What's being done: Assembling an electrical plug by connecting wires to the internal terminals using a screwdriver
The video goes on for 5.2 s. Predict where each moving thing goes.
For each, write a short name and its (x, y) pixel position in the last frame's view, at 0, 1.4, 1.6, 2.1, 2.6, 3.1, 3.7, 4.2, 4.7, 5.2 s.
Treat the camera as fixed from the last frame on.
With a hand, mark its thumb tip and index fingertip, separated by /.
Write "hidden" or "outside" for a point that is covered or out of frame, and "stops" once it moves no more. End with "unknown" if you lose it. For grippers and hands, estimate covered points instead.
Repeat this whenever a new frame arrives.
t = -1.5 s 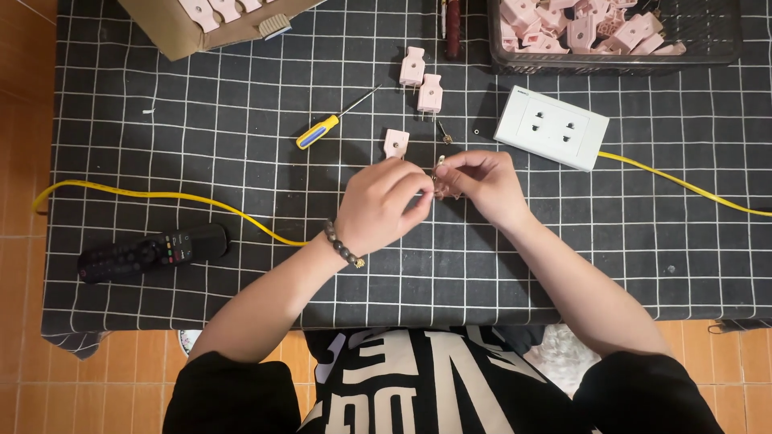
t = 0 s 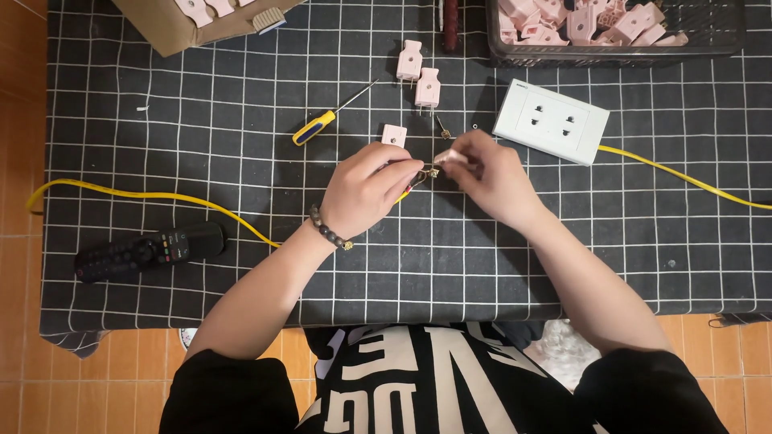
yellow and blue screwdriver: (332, 115) (334, 111) (327, 106) (401, 156) (406, 163) (410, 164) (402, 166) (410, 164) (409, 162) (350, 105)
pink plug base half: (450, 159) (459, 153) (462, 151) (464, 149) (464, 147) (467, 146) (467, 144) (468, 145) (468, 145) (475, 134)
brass plug prong: (429, 170) (456, 138) (457, 133) (462, 132) (462, 131) (459, 132) (462, 130) (460, 131) (460, 130) (476, 119)
left hand: (412, 172)/(420, 167) (341, 138)/(345, 108) (316, 126)/(321, 98) (393, 167)/(399, 151) (398, 173)/(402, 163) (409, 178)/(411, 164) (404, 176)/(418, 147) (406, 172)/(410, 132) (407, 173)/(410, 130) (334, 105)/(327, 76)
right hand: (445, 171)/(449, 157) (452, 148)/(441, 141) (455, 143)/(445, 140) (454, 147)/(448, 137) (457, 149)/(455, 135) (460, 152)/(463, 132) (462, 152)/(464, 132) (466, 152)/(466, 131) (464, 153)/(465, 133) (465, 132)/(458, 134)

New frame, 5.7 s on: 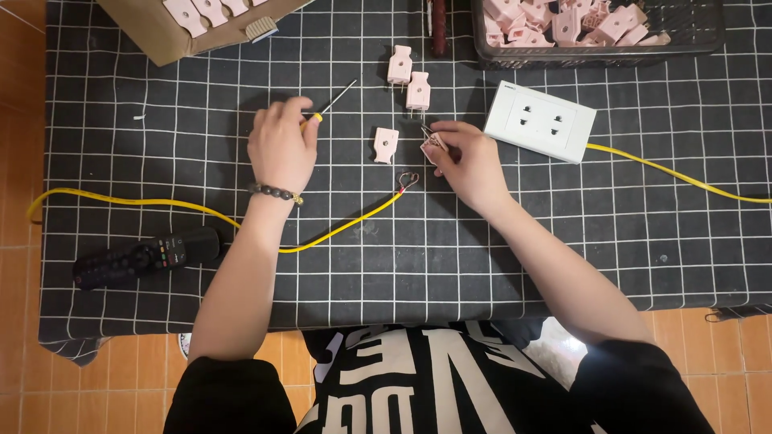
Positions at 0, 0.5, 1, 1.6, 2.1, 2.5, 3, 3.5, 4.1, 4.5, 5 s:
yellow and blue screwdriver: (318, 116) (318, 122) (318, 122) (318, 122) (318, 122) (320, 122) (378, 151) (385, 160) (397, 169) stops
pink plug base half: (434, 148) (449, 149) (458, 144) (432, 179) (433, 180) (438, 165) (452, 144) (455, 145) (452, 148) stops
brass plug prong: (429, 135) (447, 132) (455, 127) (421, 168) (420, 169) (430, 150) (449, 130) (449, 130) (445, 134) stops
brass plug prong: (430, 144) (425, 156) (419, 165) (417, 175) (418, 176) (422, 158) (440, 135) (441, 133) (438, 138) stops
left hand: (313, 123)/(307, 106) (412, 172)/(417, 164) (416, 179)/(413, 170) (408, 176)/(418, 180) (404, 175)/(418, 182) (310, 143)/(309, 109) (373, 159)/(376, 140) (381, 168)/(383, 160) (398, 179)/(398, 173) (393, 180)/(400, 158) (394, 181)/(405, 151)
right hand: (432, 147)/(428, 137) (446, 146)/(440, 142) (449, 136)/(445, 133) (426, 201)/(415, 175) (421, 196)/(413, 176) (426, 174)/(422, 159) (440, 150)/(440, 135) (444, 150)/(449, 132) (443, 155)/(446, 134) (433, 161)/(436, 141) (437, 159)/(440, 138)

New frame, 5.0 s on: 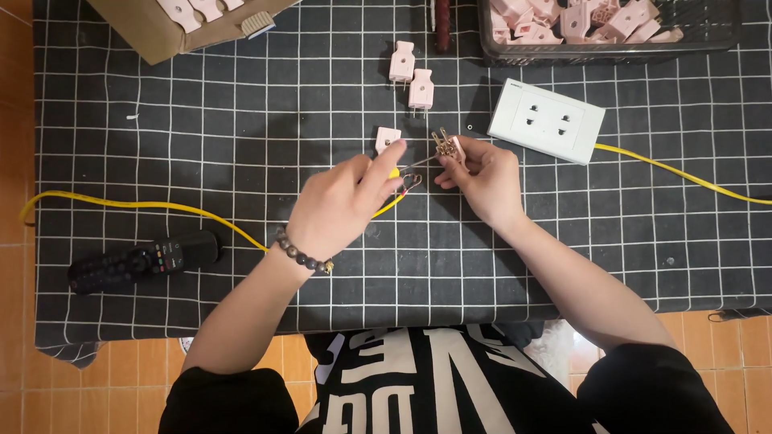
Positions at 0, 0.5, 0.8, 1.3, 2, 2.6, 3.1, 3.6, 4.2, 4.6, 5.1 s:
yellow and blue screwdriver: (396, 172) (399, 172) (391, 172) (393, 171) (399, 173) (401, 174) (395, 172) (379, 150) (303, 121) stops
pink plug base half: (451, 151) (451, 152) (449, 152) (450, 153) (452, 151) (455, 150) (454, 151) (456, 148) (469, 141) (445, 154) (433, 170)
pink plug cover half: (387, 141) (387, 141) (387, 141) (387, 141) (387, 141) (387, 141) (387, 141) (387, 141) (387, 141) (405, 153) (429, 171)
brass plug prong: (445, 137) (444, 138) (441, 139) (443, 140) (447, 136) (449, 135) (447, 137) (452, 132) (475, 122) (449, 132) (437, 140)
brass plug prong: (437, 140) (437, 142) (434, 143) (434, 143) (438, 140) (440, 139) (439, 140) (443, 134) (463, 123) (437, 132) (425, 139)
left hand: (398, 184)/(409, 154) (393, 183)/(406, 156) (393, 182)/(411, 153) (393, 179)/(411, 147) (395, 181)/(420, 157) (398, 182)/(422, 162) (393, 177)/(414, 157) (364, 147)/(380, 121) (373, 160)/(384, 132) (403, 173)/(406, 144) (423, 186)/(432, 163)
right hand: (440, 160)/(444, 138) (440, 160)/(443, 140) (438, 161)/(440, 139) (439, 161)/(441, 139) (443, 158)/(446, 137) (444, 157)/(446, 137) (443, 159)/(445, 138) (447, 153)/(447, 134) (462, 135)/(455, 127) (462, 145)/(432, 138) (447, 162)/(424, 145)

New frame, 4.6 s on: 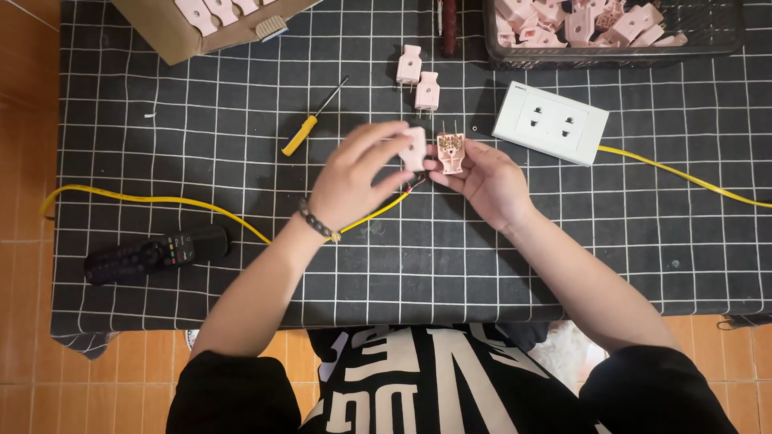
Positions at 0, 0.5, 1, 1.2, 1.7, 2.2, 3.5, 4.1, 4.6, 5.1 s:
yellow and blue screwdriver: (314, 118) (314, 118) (314, 118) (314, 118) (314, 118) (314, 118) (399, 142) (415, 166) (410, 163) (406, 161)
pink plug base half: (451, 153) (439, 169) (429, 181) (436, 176) (542, 92) (443, 169) (476, 130) (476, 132) stops
pink plug cover half: (413, 149) (435, 167) (427, 180) (433, 173) (542, 88) (445, 165) (476, 130) (474, 133) (468, 140) (468, 140)
left hand: (410, 170)/(413, 142) (429, 183)/(439, 160) (421, 171)/(418, 141) (423, 164)/(430, 155) (471, 128)/(469, 133) (431, 159)/(438, 154) (391, 151)/(386, 134) (407, 174)/(410, 170) (409, 173)/(407, 163) (401, 170)/(397, 144)
right hand: (468, 144)/(439, 138) (453, 161)/(431, 144) (423, 186)/(415, 167) (428, 182)/(421, 163) (536, 92)/(531, 85) (441, 172)/(439, 156) (466, 142)/(468, 134) (459, 146)/(469, 140) (457, 151)/(475, 144) (456, 153)/(477, 148)

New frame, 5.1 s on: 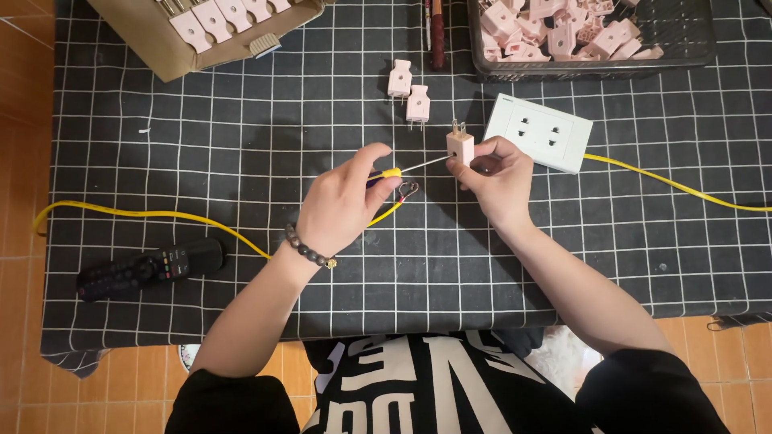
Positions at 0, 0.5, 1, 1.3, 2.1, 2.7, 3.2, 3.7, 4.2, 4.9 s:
left hand: (393, 181)/(388, 156) (388, 175)/(378, 181) (398, 187)/(402, 182) (397, 186)/(402, 175) (395, 185)/(384, 180) (401, 187)/(395, 181) (391, 184)/(407, 171) (391, 182)/(394, 164) (394, 188)/(409, 168) (395, 186)/(407, 165)

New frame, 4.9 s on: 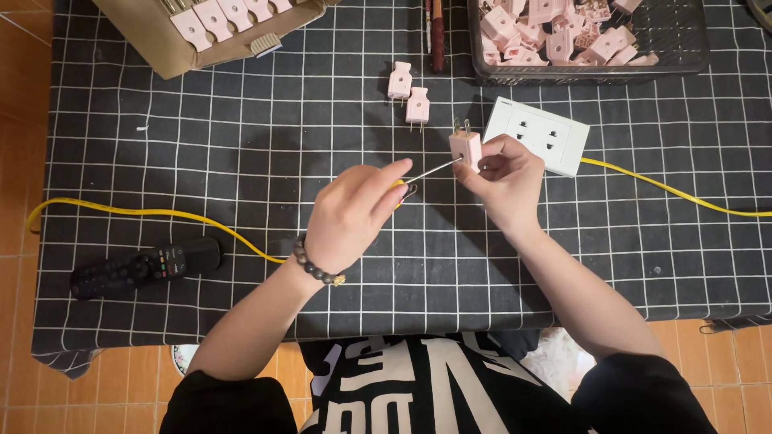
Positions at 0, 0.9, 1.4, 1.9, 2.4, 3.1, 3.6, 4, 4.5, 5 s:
pink plug cover half: (462, 151) (459, 144) (459, 146) (456, 151) (458, 149) (467, 150) (462, 155) (471, 137) (465, 144) (453, 156)
left hand: (397, 185)/(410, 164) (402, 193)/(409, 181) (401, 195)/(409, 182) (404, 193)/(408, 183) (401, 189)/(404, 165) (410, 193)/(430, 189) (395, 198)/(424, 178) (403, 194)/(412, 175) (408, 198)/(422, 177) (396, 204)/(420, 184)
right hand: (452, 166)/(471, 154) (450, 156)/(453, 145) (447, 156)/(454, 147) (448, 164)/(462, 151) (454, 161)/(470, 147) (463, 161)/(482, 144) (460, 167)/(473, 147) (464, 150)/(467, 141) (459, 159)/(466, 150) (448, 169)/(464, 154)

